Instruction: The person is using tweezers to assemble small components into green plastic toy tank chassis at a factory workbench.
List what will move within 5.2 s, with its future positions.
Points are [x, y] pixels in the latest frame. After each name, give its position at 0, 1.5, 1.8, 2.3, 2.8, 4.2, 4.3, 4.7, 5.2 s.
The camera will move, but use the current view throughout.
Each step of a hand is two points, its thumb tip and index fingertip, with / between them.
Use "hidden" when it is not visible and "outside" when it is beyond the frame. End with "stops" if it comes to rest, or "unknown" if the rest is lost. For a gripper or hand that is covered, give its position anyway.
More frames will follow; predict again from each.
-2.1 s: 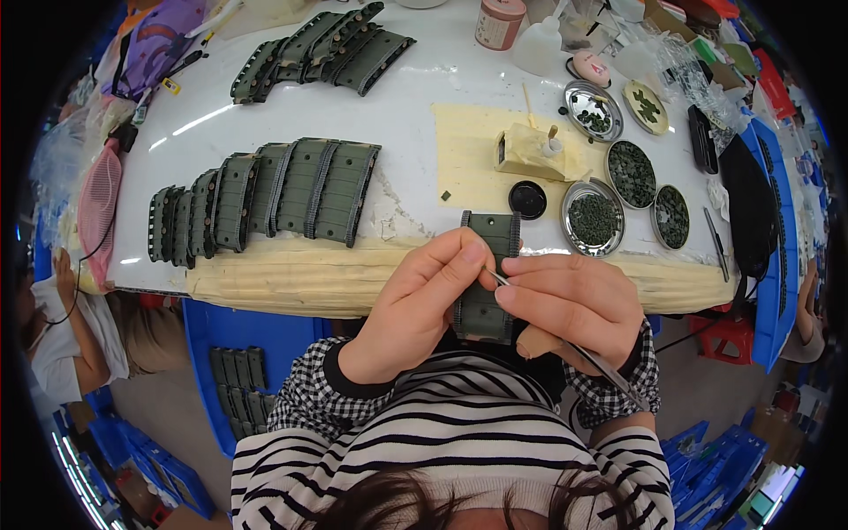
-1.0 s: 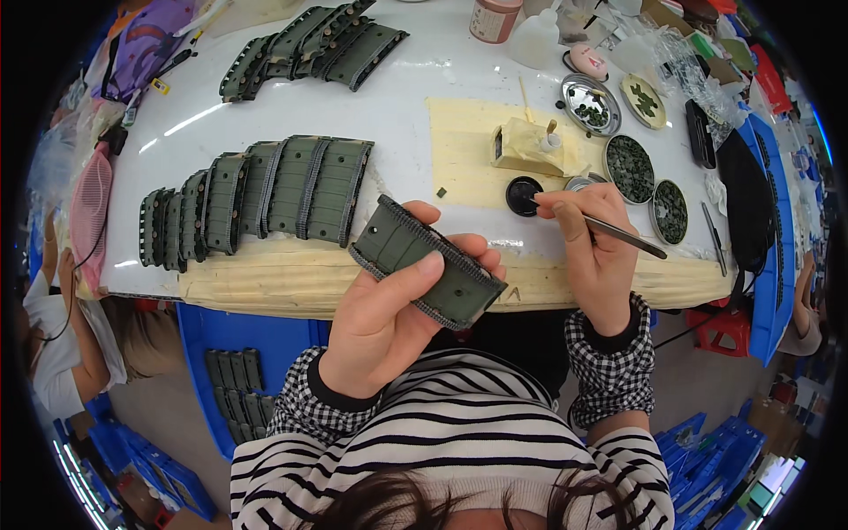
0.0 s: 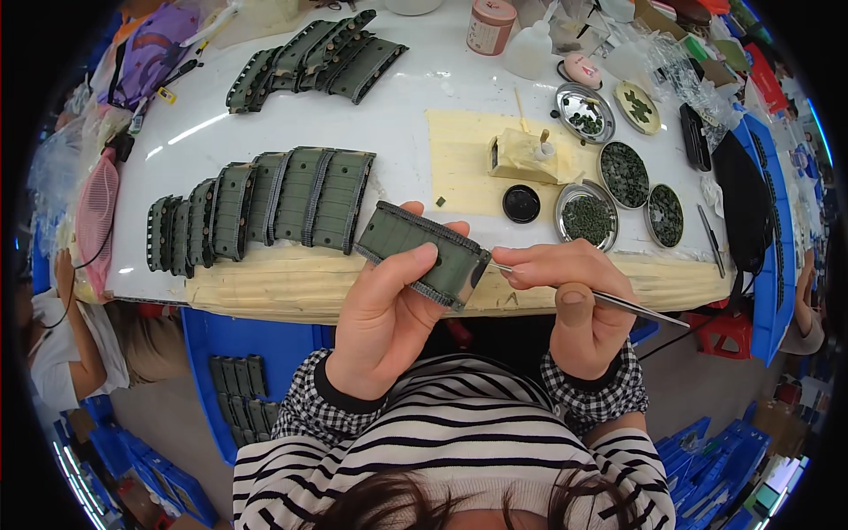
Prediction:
metal tweezers: [592, 294] [581, 302] [577, 303] [574, 318] [577, 326] [561, 344] [557, 344] [552, 345] [571, 337]
right hand: [537, 290]/[519, 272] [519, 291]/[510, 269] [516, 292]/[507, 270] [516, 308]/[508, 281] [520, 315]/[512, 287] [515, 326]/[507, 289] [514, 326]/[504, 289] [510, 328]/[499, 286] [535, 337]/[518, 295]

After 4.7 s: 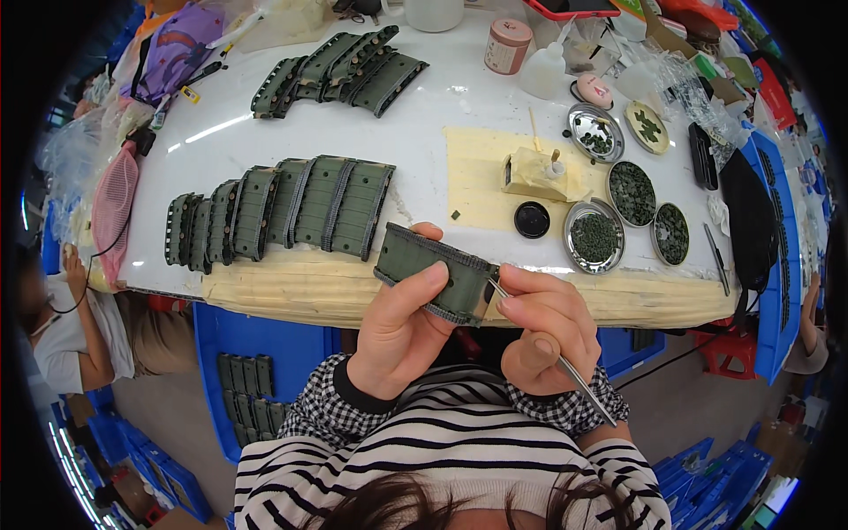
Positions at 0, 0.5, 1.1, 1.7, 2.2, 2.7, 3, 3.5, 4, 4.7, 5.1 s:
green toy tank chassis: [436, 273] [439, 276] [451, 280] [464, 281] [507, 296] [495, 287] [494, 287] [494, 287] [494, 286] [434, 262] [425, 247]
metal tweezers: [555, 352] [574, 346] [645, 238] [643, 233] [599, 301] [595, 297] [594, 300] [593, 305] [590, 309] [597, 238] [623, 325]
left hand: [430, 270]/[434, 226] [430, 272]/[441, 230] [468, 293]/[484, 255] [474, 276]/[420, 193] [480, 256]/[504, 290] [485, 262]/[501, 288] [479, 260]/[498, 286] [480, 259]/[500, 284] [477, 261]/[496, 278] [418, 261]/[432, 213] [415, 240]/[426, 205]
right hand: [517, 335]/[508, 295] [540, 344]/[525, 305] [612, 221]/[606, 214] [613, 216]/[602, 214] [549, 307]/[533, 286] [533, 296]/[522, 284] [530, 302]/[521, 283] [525, 306]/[518, 281] [527, 303]/[518, 281] [553, 222]/[547, 218] [569, 311]/[549, 288]

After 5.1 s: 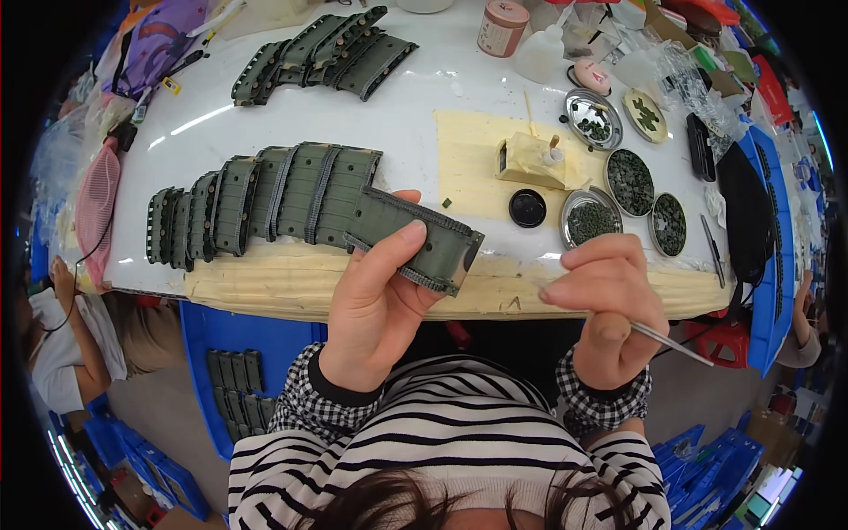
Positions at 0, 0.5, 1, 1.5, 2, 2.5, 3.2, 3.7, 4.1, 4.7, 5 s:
green toy tank chassis: [416, 238] [428, 241] [431, 240] [429, 242] [426, 241] [426, 242] [439, 245] [459, 233] [465, 232] [460, 226] [463, 234]
metal tweezers: [627, 323] [575, 319] [569, 333] [564, 339] [562, 339] [560, 342] [599, 301] [570, 323] [573, 329] [582, 353] [577, 377]
left hand: [405, 231]/[417, 194] [433, 228]/[431, 199] [439, 226]/[433, 203] [433, 228]/[431, 200] [425, 227]/[428, 199] [431, 229]/[425, 200] [368, 219]/[432, 179] [376, 195]/[480, 192] [377, 196]/[490, 197] [403, 202]/[447, 155] [417, 216]/[446, 152]
right hand: [570, 307]/[550, 283] [508, 322]/[497, 292] [500, 332]/[496, 298] [502, 327]/[494, 301] [499, 324]/[493, 301] [500, 324]/[490, 304] [589, 319]/[559, 258] [543, 358]/[524, 270] [545, 360]/[526, 277] [531, 348]/[560, 289] [510, 373]/[529, 334]

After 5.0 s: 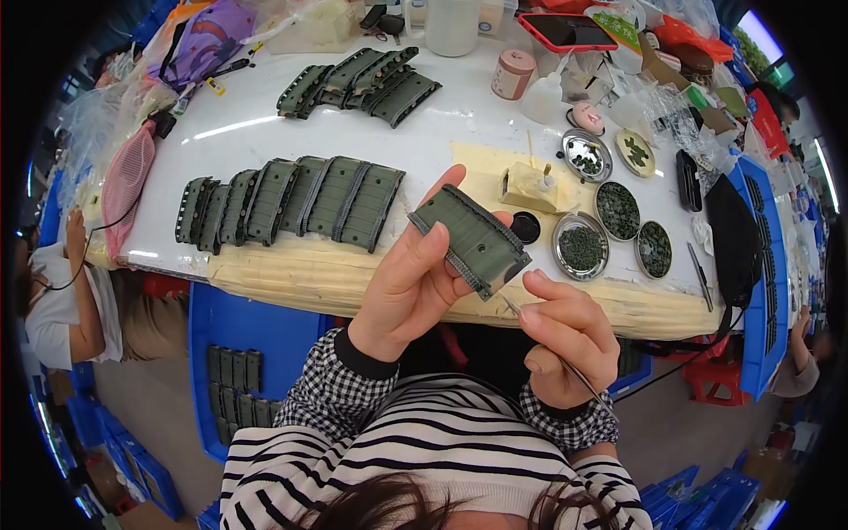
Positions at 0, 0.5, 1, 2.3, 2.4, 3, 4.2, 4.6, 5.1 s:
green toy tank chassis: [469, 240] [468, 240] [466, 240] [496, 270] [497, 269] [500, 346] [453, 289] stops
metal tweezers: [562, 358] [553, 353] [555, 346] [571, 292] [571, 289] [588, 322] [642, 209] [650, 212] [652, 213]
right hand: [503, 359]/[519, 313] [500, 356]/[509, 310] [508, 339]/[513, 305] [499, 287]/[548, 274] [501, 282]/[548, 272] [515, 339]/[562, 317] [625, 209]/[632, 201] [627, 206]/[631, 200] [631, 204]/[631, 197]

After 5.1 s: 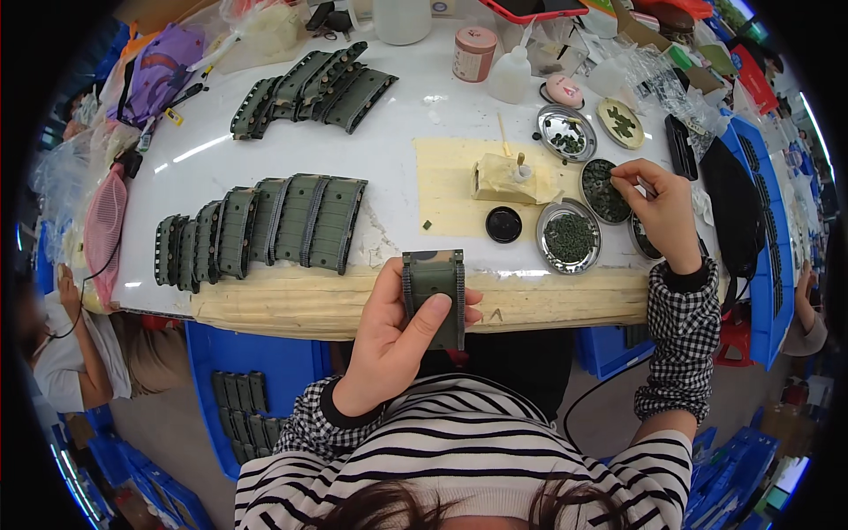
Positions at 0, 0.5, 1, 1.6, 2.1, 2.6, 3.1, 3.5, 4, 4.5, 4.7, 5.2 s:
green toy tank chassis: [433, 299] [443, 302] [452, 287] [455, 292] [468, 295] [466, 298] [469, 304] [475, 308] [453, 303] [444, 301] [446, 300] [457, 302]
metal tweezers: [645, 188] [647, 257] [537, 344] [552, 311] [543, 322] [561, 326] [566, 326] [596, 311] [660, 225] [652, 226] [678, 225] [561, 342]
left hand: [440, 299]/[443, 266] [452, 300]/[454, 252] [467, 282]/[477, 276] [464, 296]/[414, 210] [463, 308]/[419, 226] [463, 315]/[415, 229] [468, 316]/[419, 228] [479, 319]/[416, 218] [464, 306]/[408, 211] [455, 304]/[398, 212] [453, 306]/[404, 214] [465, 298]/[491, 289]
right hand: [621, 181]/[621, 173] [591, 237]/[586, 221] [503, 301]/[486, 275] [512, 265]/[512, 246] [517, 283]/[508, 256] [510, 294]/[505, 262] [510, 299]/[511, 272] [556, 273]/[563, 248] [645, 227]/[650, 227] [652, 225]/[654, 219] [664, 219]/[664, 209] [517, 293]/[511, 268]

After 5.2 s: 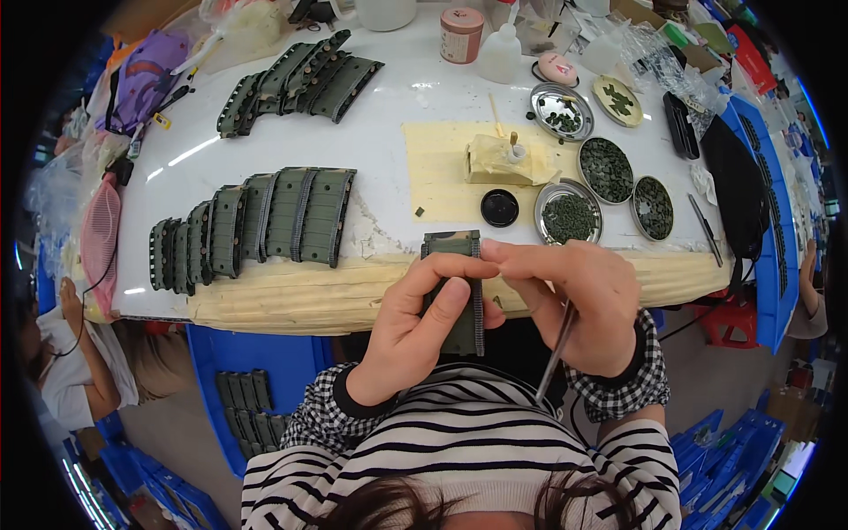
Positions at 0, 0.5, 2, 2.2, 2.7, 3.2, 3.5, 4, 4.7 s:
green toy tank chassis: [453, 291] [432, 285] [467, 294] [469, 296] stops
metal tweezers: [563, 331] [530, 334] [531, 343] [531, 342] [546, 325] [531, 331] [533, 330] [529, 342] [544, 331]
left hand: [460, 288]/[488, 277] [444, 281]/[461, 275] [472, 312]/[451, 223] [474, 314]/[454, 224] [478, 316]/[457, 222] [478, 318]/[462, 224] [475, 320]/[462, 224] [479, 321]/[457, 224] [479, 314]/[454, 220]
right hand: [515, 281]/[507, 254] [477, 296]/[470, 270] [493, 301]/[482, 266] [495, 302]/[485, 269] [493, 294]/[491, 265] [502, 295]/[491, 259] [508, 299]/[495, 260] [516, 298]/[497, 263] [495, 290]/[486, 259]

